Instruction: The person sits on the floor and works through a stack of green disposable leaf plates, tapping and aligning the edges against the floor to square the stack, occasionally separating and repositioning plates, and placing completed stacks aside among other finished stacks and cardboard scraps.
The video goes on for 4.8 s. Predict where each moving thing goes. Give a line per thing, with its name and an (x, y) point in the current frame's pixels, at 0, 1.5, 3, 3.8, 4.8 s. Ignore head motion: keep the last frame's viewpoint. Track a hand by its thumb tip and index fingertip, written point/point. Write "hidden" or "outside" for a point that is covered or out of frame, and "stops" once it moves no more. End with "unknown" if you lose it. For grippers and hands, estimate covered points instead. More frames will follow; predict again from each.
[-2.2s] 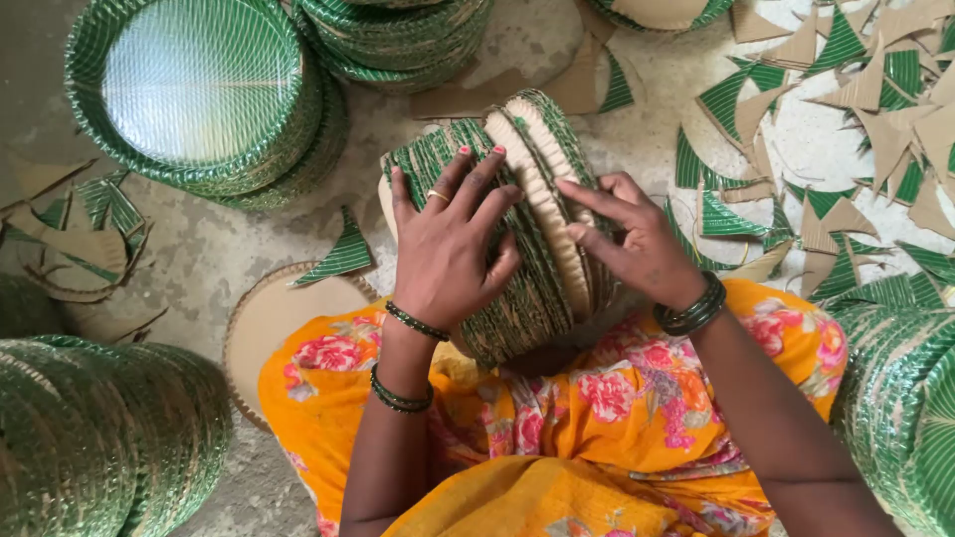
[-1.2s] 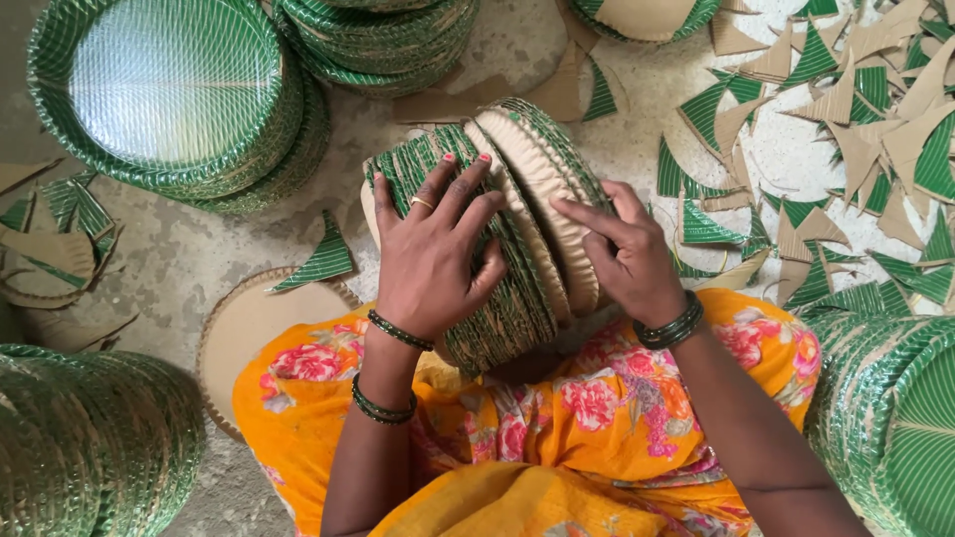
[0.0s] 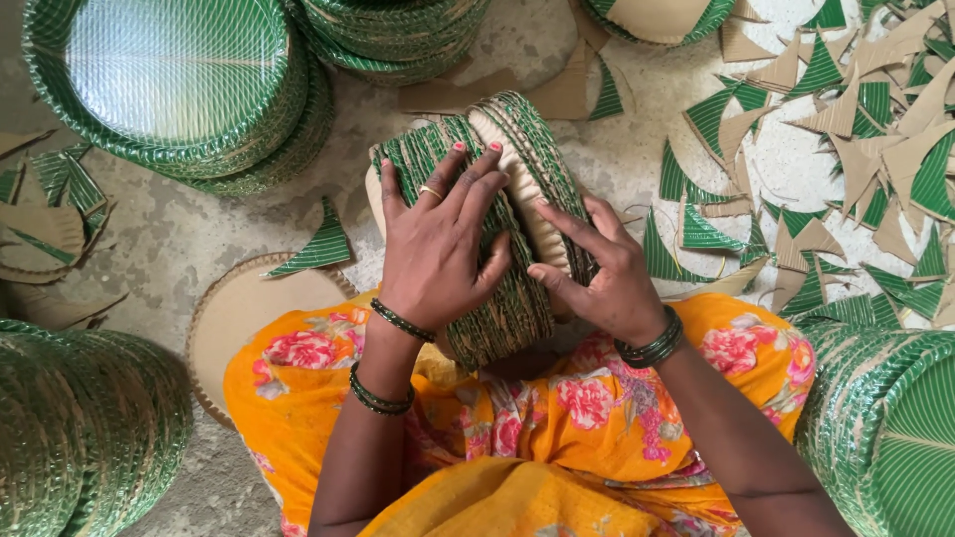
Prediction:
stack of green leaf plates: (460, 246) (462, 250) (458, 251) (445, 254) (438, 255)
small bundle of green leaf plates: (534, 194) (742, 103) (797, 159) stops
small bundle of green leaf plates: hidden hidden (546, 202) (520, 209) (505, 210)
left hand: (504, 236)/(502, 176) (505, 230)/(499, 176) (507, 235)/(481, 188) (504, 236)/(492, 181) (502, 228)/(473, 150)
right hand: (533, 272)/(539, 206) (738, 172)/(820, 98) (562, 237)/(572, 163) (530, 270)/(529, 209) (514, 288)/(518, 241)

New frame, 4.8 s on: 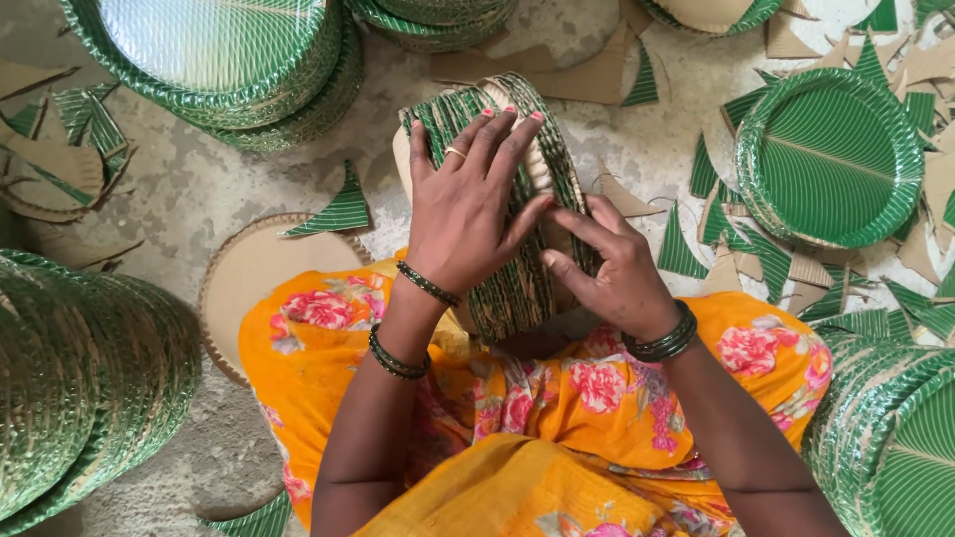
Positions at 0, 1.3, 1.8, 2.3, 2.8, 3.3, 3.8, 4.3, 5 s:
stack of green leaf plates: (477, 216) (469, 224) (470, 223) (472, 223) (475, 224) (494, 216) (497, 202) (465, 220) (474, 228)
small bundle of green leaf plates: (549, 179) (543, 181) (539, 178) (543, 177) (561, 170) (774, 55) (912, 65) (864, 95) (864, 95)
left hand: (549, 195)/(532, 109) (548, 194)/(529, 110) (547, 192)/(528, 106) (548, 192)/(531, 110) (545, 196)/(535, 148) (526, 210)/(538, 151) (539, 198)/(550, 131) (502, 175)/(514, 116) (500, 198)/(512, 121)
right hand: (548, 259)/(557, 213) (573, 240)/(562, 201) (540, 267)/(558, 210) (572, 242)/(565, 207) (582, 227)/(614, 150) (783, 149)/(835, 104) (853, 112)/(916, 69) (570, 249)/(556, 212) (562, 261)/(560, 218)

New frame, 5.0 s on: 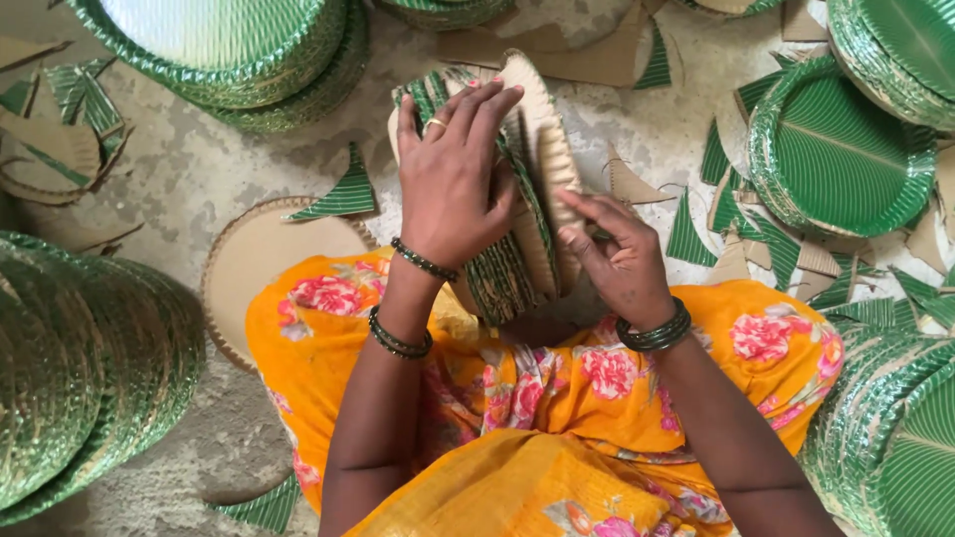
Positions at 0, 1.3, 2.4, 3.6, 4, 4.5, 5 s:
stack of green leaf plates: (475, 201) (458, 205) (449, 209) stops
small bundle of green leaf plates: (549, 167) (531, 158) (519, 161) (534, 163) (524, 165) (518, 162) (511, 161)
left hand: (501, 170)/(513, 88) (503, 146)/(496, 69) (523, 152)/(498, 75) (504, 136)/(493, 75) stops
right hand: (564, 236)/(561, 191) (541, 258)/(548, 201) (541, 260)/(537, 211) (571, 243)/(554, 215) (543, 260)/(538, 219) (526, 275)/(526, 230) (516, 278)/(516, 233)

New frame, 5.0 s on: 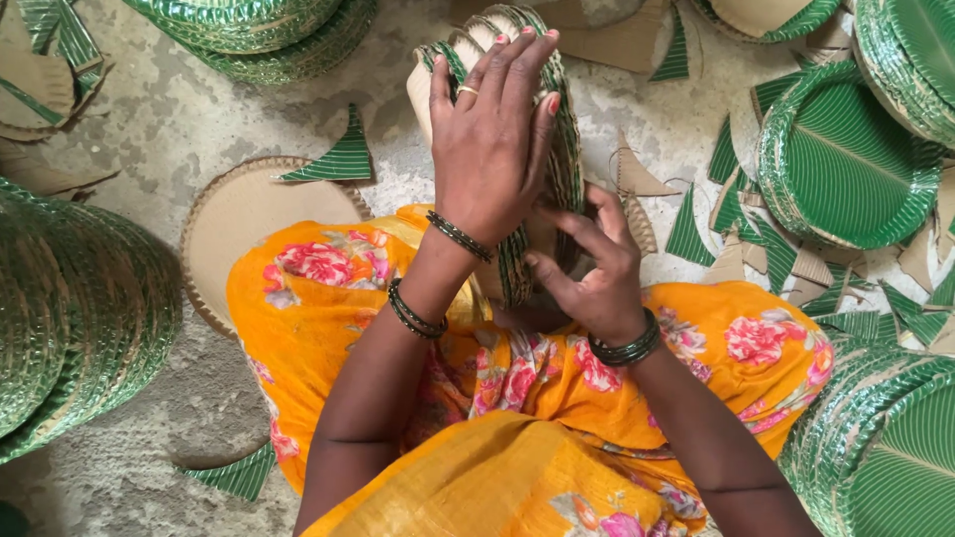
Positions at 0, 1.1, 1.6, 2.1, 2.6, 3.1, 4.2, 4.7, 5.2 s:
stack of green leaf plates: (475, 182) (502, 168) (576, 185) (541, 191) (518, 155) (517, 137) hidden hidden hidden
small bundle of green leaf plates: (546, 131) (676, 86) outside hidden hidden hidden (912, 243) stops
stack of shiny green leaf plates: (239, 18) (239, 18) (239, 18) (239, 18) outside outside (594, 203) (603, 186) (606, 173)
left hand: (547, 98)/(545, 33) (564, 134)/(582, 97) (572, 153)/(626, 111) (554, 130)/(604, 90) outside outside (575, 143)/(557, 60) (583, 148)/(583, 103) (572, 153)/(574, 108)
right hand: (534, 255)/(542, 208) (560, 209)/(647, 137) outside (714, 190)/(718, 142) (534, 231)/(544, 194) (535, 232)/(547, 190) (554, 227)/(560, 208) (559, 231)/(551, 198) (616, 216)/(614, 175)

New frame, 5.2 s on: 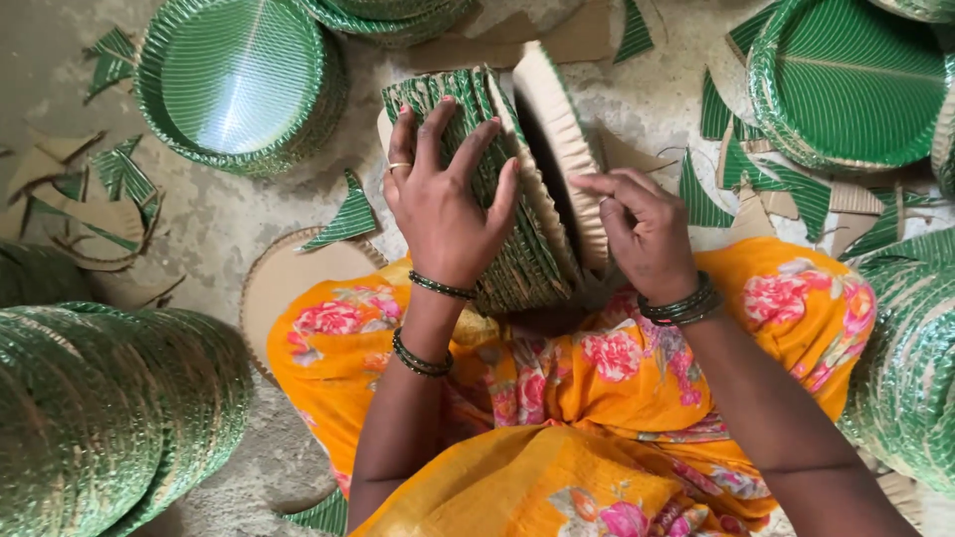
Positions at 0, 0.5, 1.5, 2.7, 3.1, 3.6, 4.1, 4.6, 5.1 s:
small bundle of green leaf plates: (564, 157) (559, 143) (550, 153) (558, 132) (561, 137) (563, 131) stops
left hand: (509, 167)/(495, 127) (506, 165)/(492, 122) (515, 166)/(497, 115) (511, 177)/(515, 106) (514, 176)/(516, 108) (517, 172)/(518, 108) (527, 166)/(512, 109) (513, 173)/(511, 100) (520, 172)/(518, 107)
right hand: (595, 205)/(577, 166) (571, 240)/(580, 159) (556, 253)/(554, 189) (578, 217)/(561, 179) (584, 216)/(569, 169) (584, 219)/(570, 176) (591, 212)/(575, 166) (593, 211)/(575, 167) (552, 239)/(566, 169)

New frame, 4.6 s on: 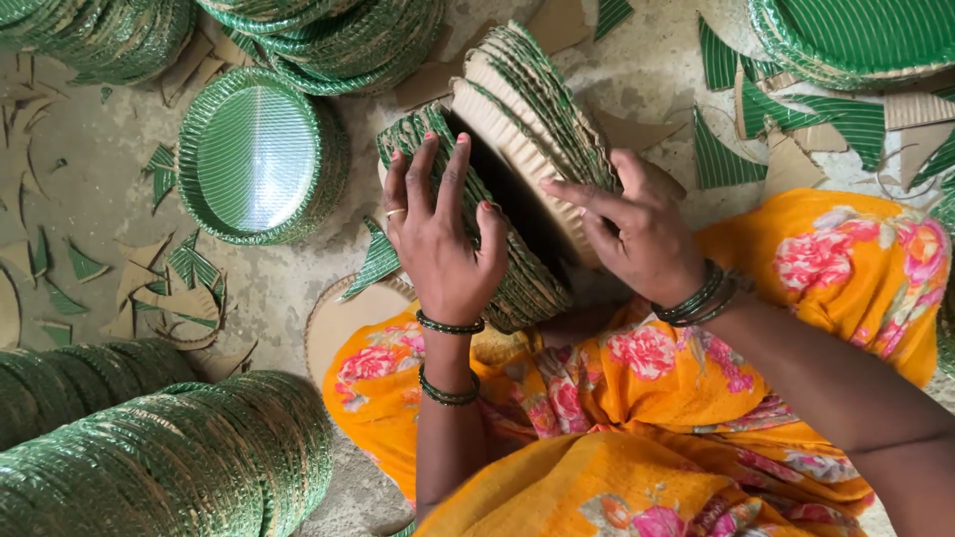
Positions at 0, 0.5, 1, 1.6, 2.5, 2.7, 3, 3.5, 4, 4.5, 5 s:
stack of shiny green leaf plates: (472, 221) (479, 213) (470, 208) (478, 177) (496, 174) (487, 216) (459, 235) (473, 230) stops
small bundle of green leaf plates: (537, 137) (534, 140) (521, 104) outside hidden hidden hidden hidden hidden hidden hidden
few green leaf plates with brown backs: hidden hidden hidden hidden hidden hidden hidden (549, 169) (540, 177) (530, 175) (523, 182)
left hand: (486, 203)/(464, 138) (493, 200)/(472, 142) (502, 199)/(506, 159) (474, 162)/(478, 121) (492, 179)/(485, 124) (494, 192)/(461, 146) (486, 199)/(450, 171) (496, 199)/(471, 184) (493, 231)/(486, 170) (500, 226)/(476, 167) (502, 214)/(468, 166)
right hand: (587, 215)/(553, 178) (550, 252)/(542, 184) (536, 211)/(561, 116) outside (650, 113)/(672, 40) (525, 229)/(513, 165) (551, 221)/(539, 168) (592, 198)/(575, 164) (599, 207)/(566, 175) (558, 254)/(547, 192) (556, 251)/(539, 201)

